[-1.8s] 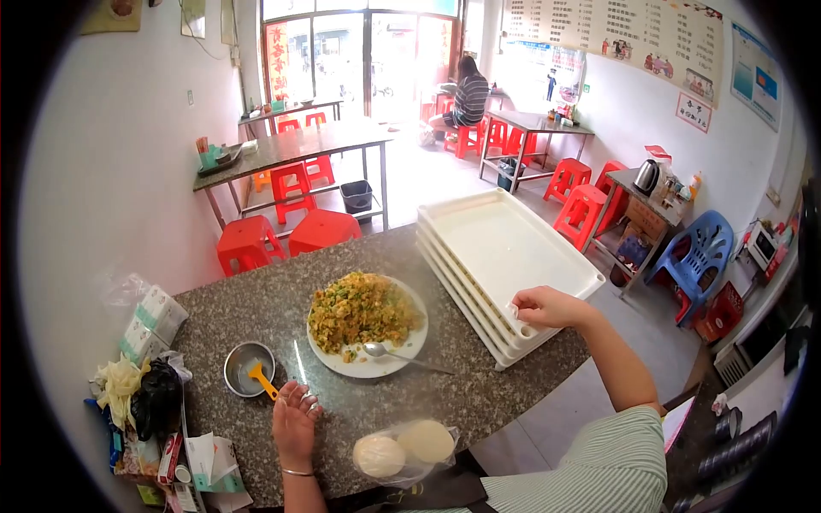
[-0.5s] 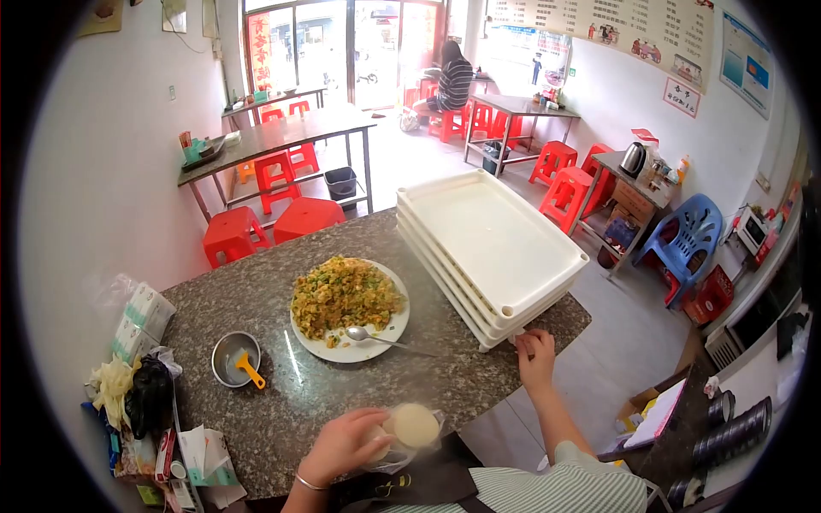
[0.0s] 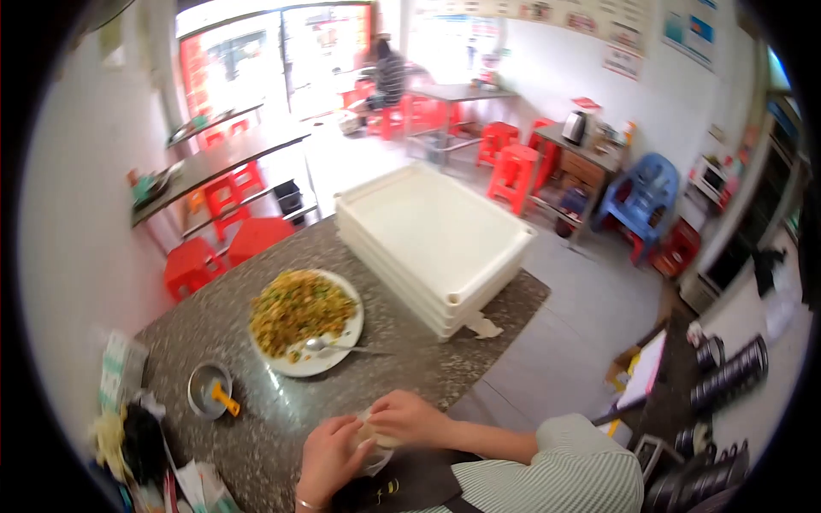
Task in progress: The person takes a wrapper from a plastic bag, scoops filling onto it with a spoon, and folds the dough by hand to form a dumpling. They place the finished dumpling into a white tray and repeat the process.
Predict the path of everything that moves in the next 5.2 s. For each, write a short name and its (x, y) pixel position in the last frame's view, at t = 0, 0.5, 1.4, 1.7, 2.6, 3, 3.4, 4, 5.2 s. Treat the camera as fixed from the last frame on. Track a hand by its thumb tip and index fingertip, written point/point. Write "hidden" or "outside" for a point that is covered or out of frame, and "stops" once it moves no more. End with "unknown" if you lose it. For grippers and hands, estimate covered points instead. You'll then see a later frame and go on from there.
round dumpling wrapper: (376, 430) (389, 428) (342, 410) (283, 412) (302, 402) (304, 380) (297, 384) (302, 383) (292, 348)
metal spoon: (344, 348) (344, 348) (344, 348) (344, 348) (341, 340) (327, 373) (321, 375) (323, 365) (328, 341)
left hand: (372, 442)/(362, 427) (381, 436)/(369, 415) (323, 413)/(326, 406) (268, 417)/(272, 401) (289, 405)/(293, 392) (281, 379)/(293, 365) (276, 383)/(288, 370) (280, 384)/(294, 372) (286, 354)/(284, 338)
right hand: (380, 426)/(373, 415) (389, 420)/(387, 411) (392, 399)/(390, 385) (369, 357)/(362, 336) (354, 345)/(348, 340) (355, 374)/(344, 368) (349, 374)/(339, 370) (359, 372)/(349, 366) (352, 342)/(347, 332)

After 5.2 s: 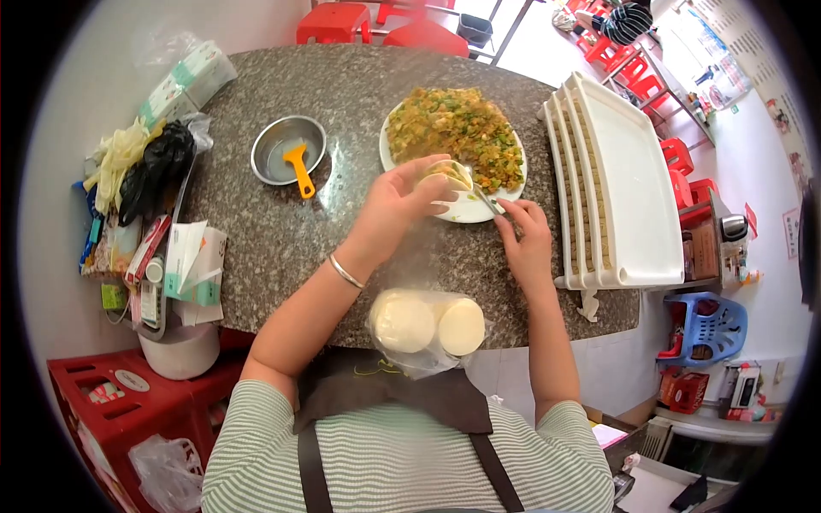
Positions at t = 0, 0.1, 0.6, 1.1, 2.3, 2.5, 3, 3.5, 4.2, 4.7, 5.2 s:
round dumpling wrapper: (445, 177) (455, 179) (449, 176) (441, 175) (448, 194) stops
left hand: (444, 183)/(446, 161) (451, 185)/(453, 162) (435, 189)/(440, 172) (429, 187)/(433, 172) (437, 198)/(440, 191) (434, 194)/(436, 181) (439, 198)/(440, 188) (442, 200)/(445, 190) (435, 199)/(437, 187) stops
right hand: (500, 219)/(502, 205) (485, 209)/(486, 195) (466, 184)/(464, 175) (455, 179)/(455, 174) (458, 187)/(461, 185) (454, 191)/(459, 189) (455, 188)/(459, 188) (459, 192)/(459, 189) (458, 187)/(456, 187) (457, 185)/(459, 188) (458, 193)/(459, 188)

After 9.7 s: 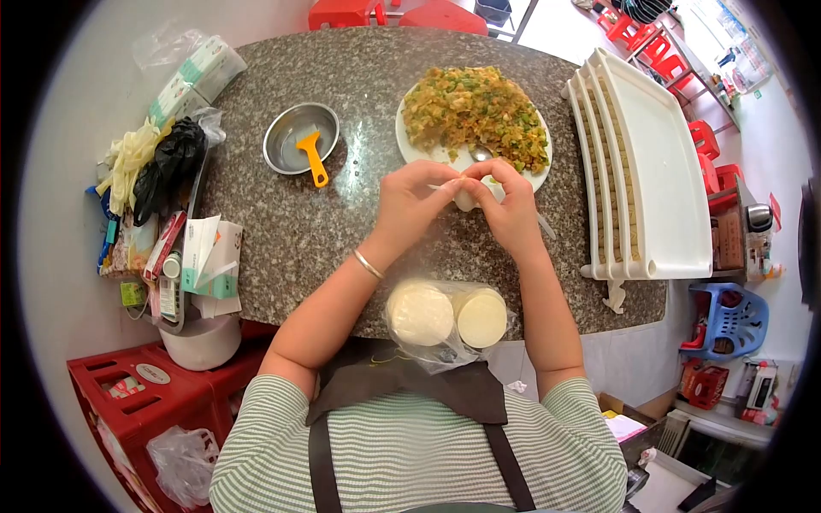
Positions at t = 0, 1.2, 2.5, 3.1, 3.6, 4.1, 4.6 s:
round dumpling wrapper: (466, 195) (469, 184) (657, 254) stops
round dumpling wrapper: (482, 317) (482, 317) (490, 320) (489, 301) (443, 230) (366, 202) (345, 203)
left hand: (455, 187)/(459, 179) (451, 174)/(471, 171) (477, 310)/(488, 299) (478, 278)/(483, 269) (408, 204)/(418, 202) (327, 190)/(340, 186) (308, 193)/(318, 190)
right hand: (470, 182)/(471, 176) (487, 163)/(482, 164) (685, 249)/(677, 235) (590, 341)/(563, 312) (473, 397)/(442, 369) (498, 420)/(449, 409) (559, 438)/(521, 419)

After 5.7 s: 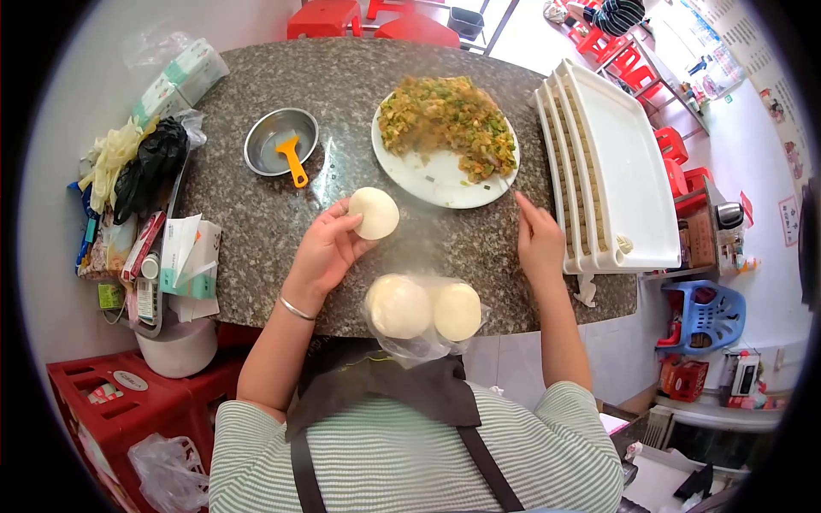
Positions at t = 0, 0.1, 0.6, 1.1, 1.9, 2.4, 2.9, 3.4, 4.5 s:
round dumpling wrapper: (373, 213) (378, 215) (415, 213) (414, 205) (416, 210) (414, 182) (416, 166) (419, 165) (429, 173)
metal spoon: (505, 182) (491, 197) (482, 195) (485, 189) (459, 213) (449, 193) (471, 173) (484, 184) (484, 184)
left hand: (358, 210)/(370, 198) (364, 213)/(375, 202) (404, 216)/(417, 203) (393, 192)/(416, 188) (393, 195)/(416, 190) (392, 164)/(417, 163) (401, 153)/(420, 148) (419, 174)/(416, 148) (421, 180)/(426, 168)
right hand: (518, 217)/(514, 195) (508, 228)/(502, 208) (501, 224)/(496, 206) (497, 218)/(494, 200) (481, 251)/(477, 231) (487, 227)/(479, 202) (495, 216)/(488, 198) (446, 182)/(446, 167) (438, 169)/(441, 169)

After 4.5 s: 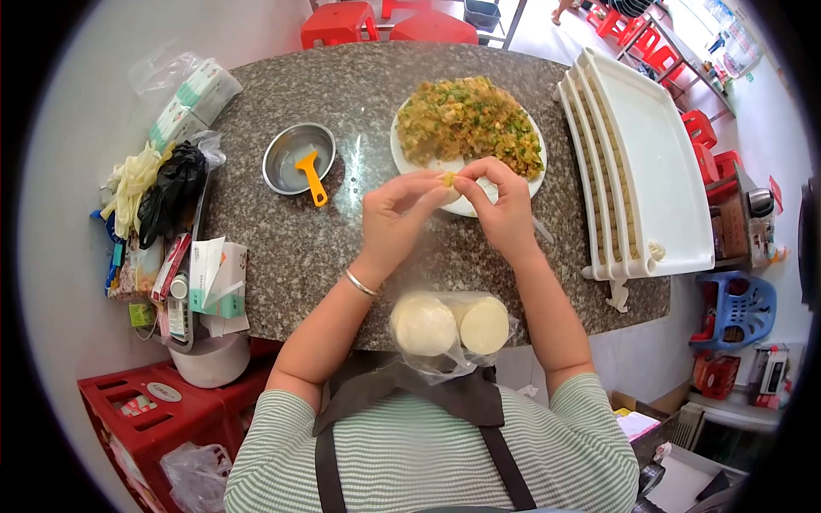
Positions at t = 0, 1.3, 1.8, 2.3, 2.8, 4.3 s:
round dumpling wrapper: (449, 187) (460, 190) (479, 185) (468, 186) (462, 188) (465, 193)
left hand: (440, 195)/(445, 182) (448, 199)/(450, 187) (463, 191)/(465, 178) (456, 189)/(455, 177) (457, 190)/(454, 178) (455, 195)/(452, 186)
right hand: (458, 182)/(461, 181) (465, 181)/(468, 181) (486, 173)/(488, 173) (474, 182)/(476, 177) stops

